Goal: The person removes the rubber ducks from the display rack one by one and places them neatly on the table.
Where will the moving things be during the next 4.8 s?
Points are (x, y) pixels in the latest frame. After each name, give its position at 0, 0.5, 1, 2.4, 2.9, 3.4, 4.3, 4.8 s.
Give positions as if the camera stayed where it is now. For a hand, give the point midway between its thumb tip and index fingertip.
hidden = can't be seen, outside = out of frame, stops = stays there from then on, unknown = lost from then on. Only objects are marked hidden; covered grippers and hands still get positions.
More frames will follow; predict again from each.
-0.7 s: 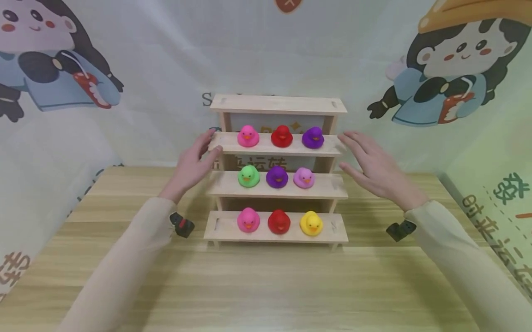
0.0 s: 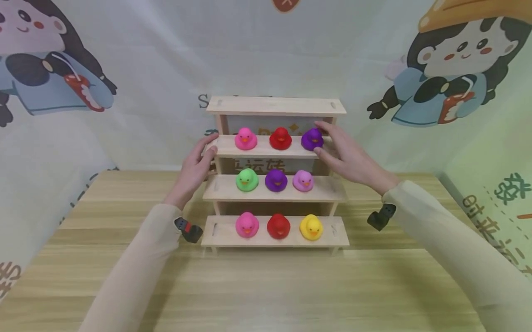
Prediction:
dark purple rubber duck: (313, 139) (313, 140) (327, 136) (378, 167) (376, 187) (369, 213) (369, 241) (368, 244)
right hand: (305, 139) (304, 141) (320, 137) (369, 165) (366, 186) (361, 212) (360, 240) (358, 242)

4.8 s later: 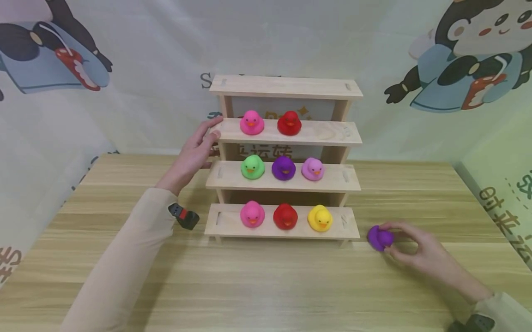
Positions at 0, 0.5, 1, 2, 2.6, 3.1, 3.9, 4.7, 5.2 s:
right hand: (368, 235) (365, 226) (357, 213) (352, 186) (344, 164) (331, 148) (305, 134) (283, 124) (285, 126)

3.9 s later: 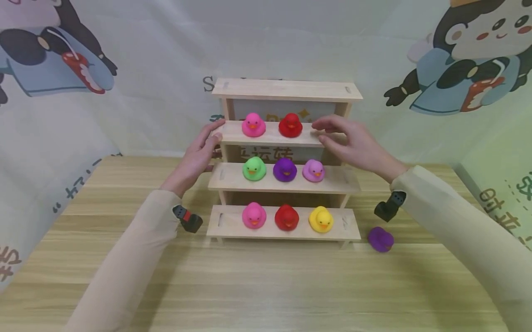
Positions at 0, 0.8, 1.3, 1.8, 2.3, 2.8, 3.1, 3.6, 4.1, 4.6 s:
red rubber duck: (290, 125) (290, 126) (292, 127) (298, 120) (306, 115) (314, 114) (322, 114) (337, 118) (352, 122) (372, 132)
right hand: (306, 136) (285, 127) (286, 128) (291, 121) (299, 116) (307, 115) (315, 116) (328, 118) (343, 122) (360, 131)

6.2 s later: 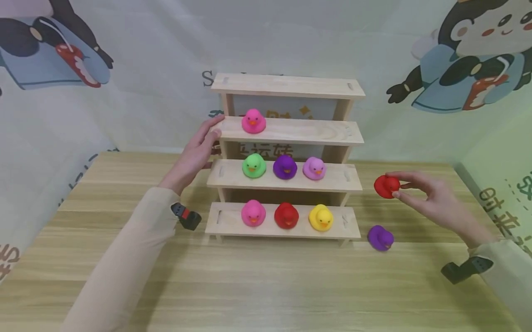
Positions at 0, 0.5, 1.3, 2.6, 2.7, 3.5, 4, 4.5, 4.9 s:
red rubber duck: (387, 186) (378, 198) (370, 209) (369, 216) stops
right hand: (376, 185) (368, 196) (359, 205) (366, 187) (367, 183) (353, 144) (330, 126) (307, 119) (293, 115)

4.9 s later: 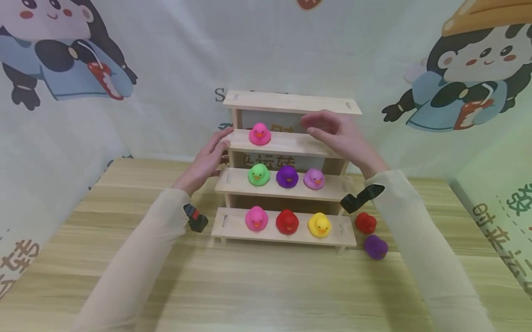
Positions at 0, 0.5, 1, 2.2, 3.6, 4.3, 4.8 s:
hot pink rubber duck: (259, 135) (259, 135) (254, 132) (262, 136) (292, 135) (316, 135) (334, 136)
right hand: (295, 129) (271, 131) (254, 131) (257, 133) (287, 133) (312, 133) (328, 134)

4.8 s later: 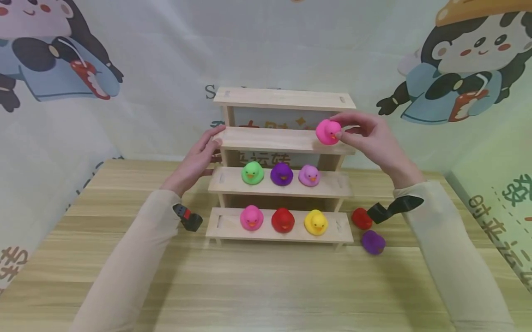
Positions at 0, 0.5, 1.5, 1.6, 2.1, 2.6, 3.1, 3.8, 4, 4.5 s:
hot pink rubber duck: (328, 132) (349, 138) (374, 150) (373, 152) (372, 164) (363, 181) (358, 195) (355, 199) stops
right hand: (322, 130) (341, 134) (365, 146) (365, 148) (364, 160) (354, 176) (348, 189) (345, 193) (344, 192) (349, 186)

